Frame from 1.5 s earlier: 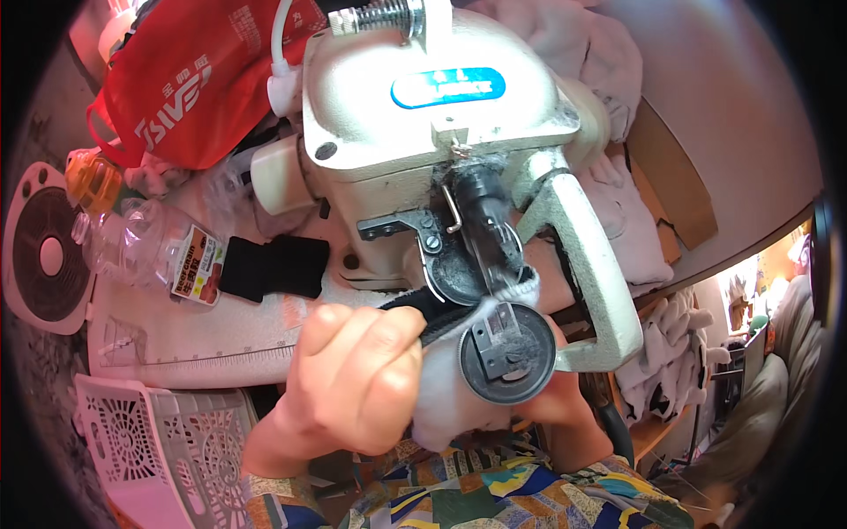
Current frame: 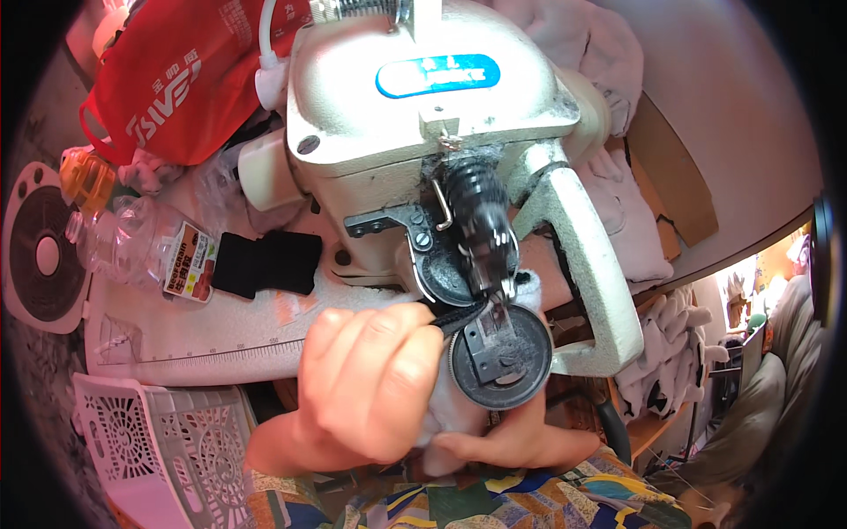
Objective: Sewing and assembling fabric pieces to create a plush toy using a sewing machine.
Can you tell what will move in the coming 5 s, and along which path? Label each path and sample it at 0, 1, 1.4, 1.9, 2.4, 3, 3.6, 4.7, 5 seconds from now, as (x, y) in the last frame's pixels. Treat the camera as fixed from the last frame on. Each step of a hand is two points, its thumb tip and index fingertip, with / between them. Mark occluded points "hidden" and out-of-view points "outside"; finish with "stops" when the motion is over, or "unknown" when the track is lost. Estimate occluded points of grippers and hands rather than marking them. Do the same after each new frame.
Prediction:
white fleece glove with black cuff: (453, 403) (441, 400) (443, 374) (429, 358) (454, 399) (429, 363) (448, 356) (432, 356) (444, 378)
left hand: (430, 343)/(421, 334) (413, 339)/(419, 347) (421, 387)/(409, 363) (390, 345)/(371, 346) (431, 334)/(433, 337) (378, 358)/(381, 343) (400, 360)/(404, 345) (394, 341)/(370, 365) (423, 327)/(404, 360)
right hand: (438, 428)/(473, 319) (433, 410)/(470, 325) (441, 402)/(478, 317) (442, 391)/(460, 336) (506, 357)/(513, 308) (431, 407)/(464, 339) (450, 389)/(510, 304) (478, 367)/(534, 293) (494, 346)/(539, 290)

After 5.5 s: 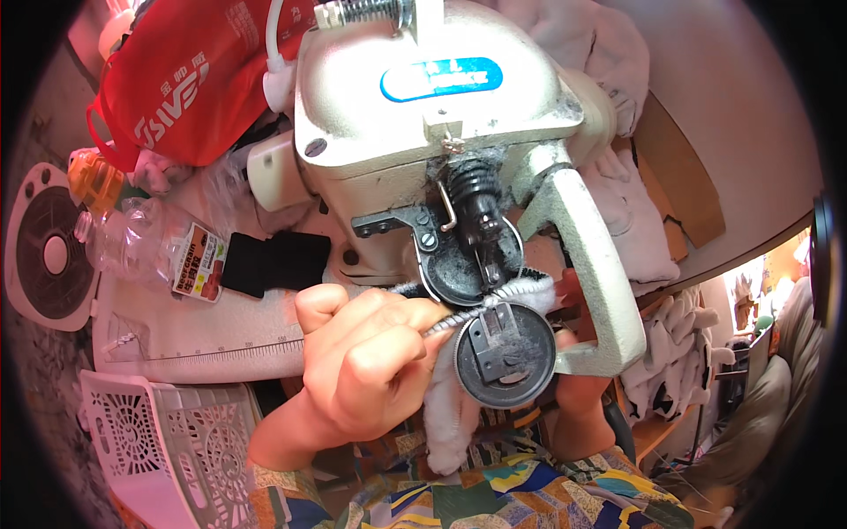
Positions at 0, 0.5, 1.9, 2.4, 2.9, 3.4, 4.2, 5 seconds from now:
white fleece glove with black cuff: (447, 384) (448, 402) (417, 438) (405, 433) (417, 405) (415, 408) (417, 415) (431, 433)
left hand: (439, 321)/(412, 350) (454, 331)/(435, 346) (427, 454)/(391, 414) (431, 441)/(386, 433) (442, 476)/(398, 454) (403, 448)/(382, 433) (363, 435)/(395, 406) (435, 464)/(422, 455)
right hand: (531, 338)/(579, 273) (518, 330)/(519, 289) (452, 436)/(454, 425) (442, 453)/(449, 437) (476, 503)/(445, 473) (418, 471)/(442, 441) (462, 416)/(415, 410) (459, 464)/(452, 424)

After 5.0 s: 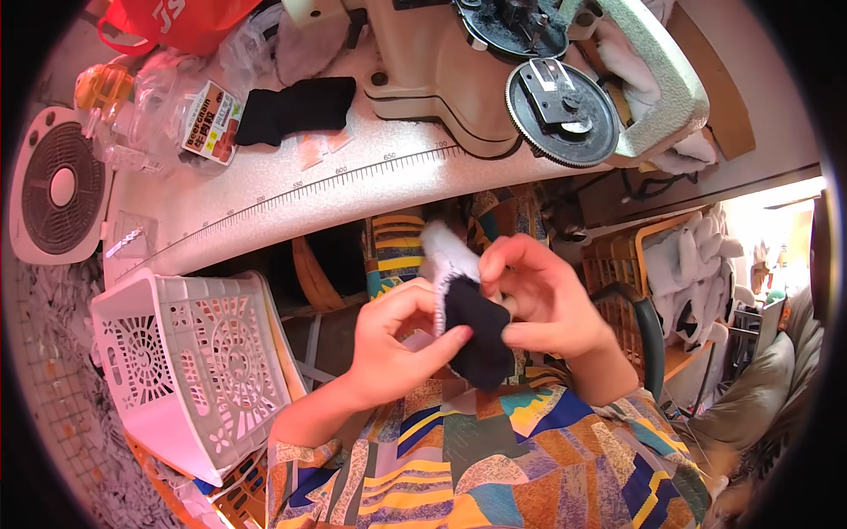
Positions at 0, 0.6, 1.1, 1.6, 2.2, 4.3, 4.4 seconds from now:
white fleece glove with black cuff: (461, 298) (463, 273) (476, 298) (243, 410) (115, 377) stops
left hand: (466, 333)/(451, 320) (403, 315)/(397, 318) (449, 367)/(454, 355) (245, 410)/(229, 383) (160, 361)/(171, 368) (116, 304)/(107, 300) (110, 231)/(91, 222)
right hand: (496, 325)/(490, 274) (502, 290)/(513, 280) (518, 275)/(517, 277) (446, 380)/(435, 344) (447, 312)/(440, 295) (455, 288)/(456, 274) (455, 290)/(457, 273)

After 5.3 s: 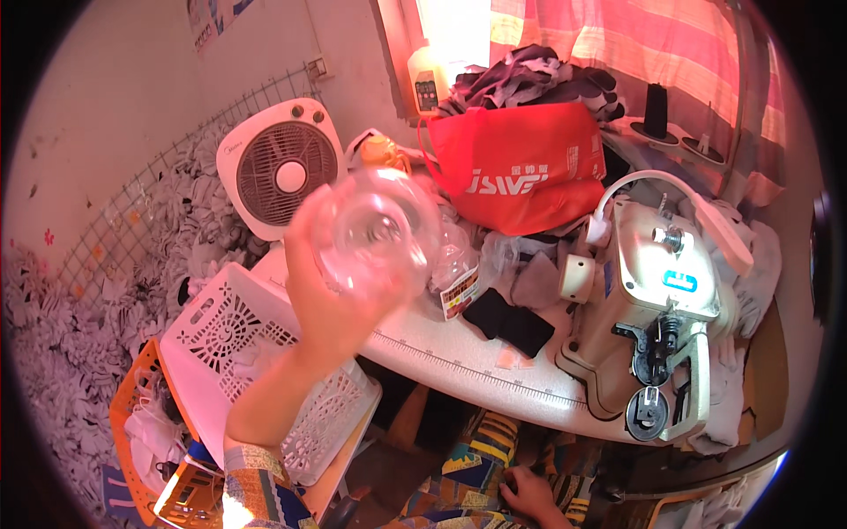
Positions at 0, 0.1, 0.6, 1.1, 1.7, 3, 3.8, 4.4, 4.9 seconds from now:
clear plastic bottle: (379, 238) (414, 289) (516, 371) (551, 376) (554, 418) (557, 367) (589, 437) hidden outside
left hand: (401, 260)/(332, 190) (449, 319)/(361, 229) (518, 395)/(421, 422) (541, 377)/outside (536, 414)/(397, 486) (543, 366)/(500, 319) (582, 408)/outside unknown

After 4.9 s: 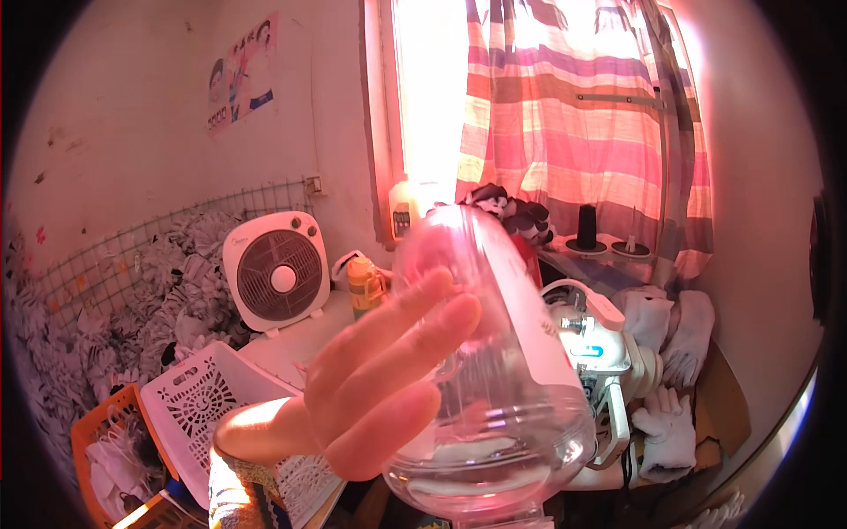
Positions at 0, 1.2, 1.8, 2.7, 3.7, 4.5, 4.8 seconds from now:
clear plastic bottle: (483, 370) (314, 325) (333, 335) stops
white fleece glove: (667, 436) (667, 436) (703, 444) (485, 459) stops
black knit cuff: hidden (462, 411) (462, 411) (462, 411) (492, 495) (476, 513) (483, 505)
left hand: (488, 388)/(434, 360) (322, 324)/(283, 312) (490, 484)/(491, 478) (515, 468)/(534, 462) (492, 509)/(495, 498) (464, 500)/(470, 505) (469, 516)/(455, 518)
right hand: outside (634, 491)/(638, 486) (728, 498)/(735, 490) outside (507, 504)/(514, 485) outside/(523, 506) (484, 526)/(513, 503)

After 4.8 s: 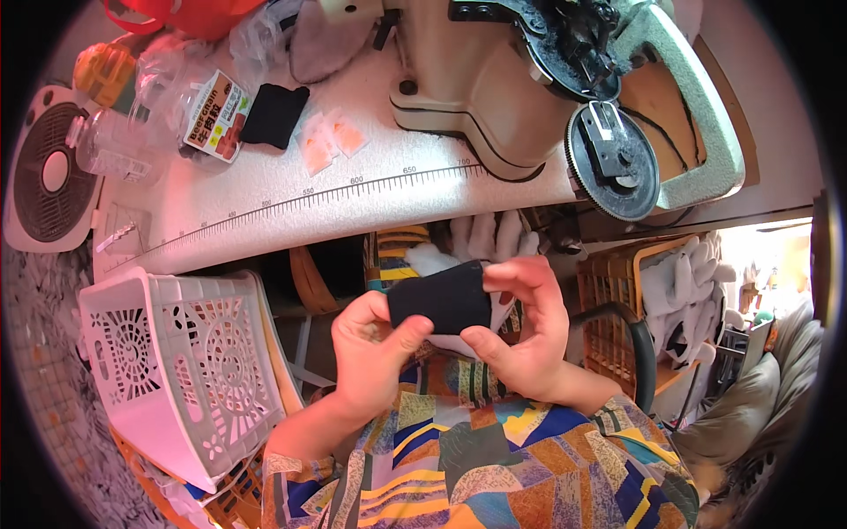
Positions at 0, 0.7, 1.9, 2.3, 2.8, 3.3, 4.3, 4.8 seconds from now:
white fleece glove: (487, 254) (487, 254) (475, 290) (493, 296) (491, 299) (519, 271) (533, 372) (530, 272)
black knit cuff: (439, 300) (410, 310) (573, 274) (528, 266) (602, 256) (555, 364) (532, 366) (547, 324)
left hand: (425, 318)/(405, 326) (362, 298)/(366, 294) (438, 338)/(460, 304) (475, 324)/(494, 303) (487, 391)/(494, 368) (473, 395)/(498, 374) (481, 398)/(481, 402) (496, 392)/(489, 382)
right hand: (457, 336)/(489, 275) (431, 361)/(450, 312) (603, 296)/(553, 244) (494, 340)/(511, 275) (521, 335)/(542, 288) (523, 407)/(507, 328) (547, 352)/(541, 344) (543, 391)/(549, 364)

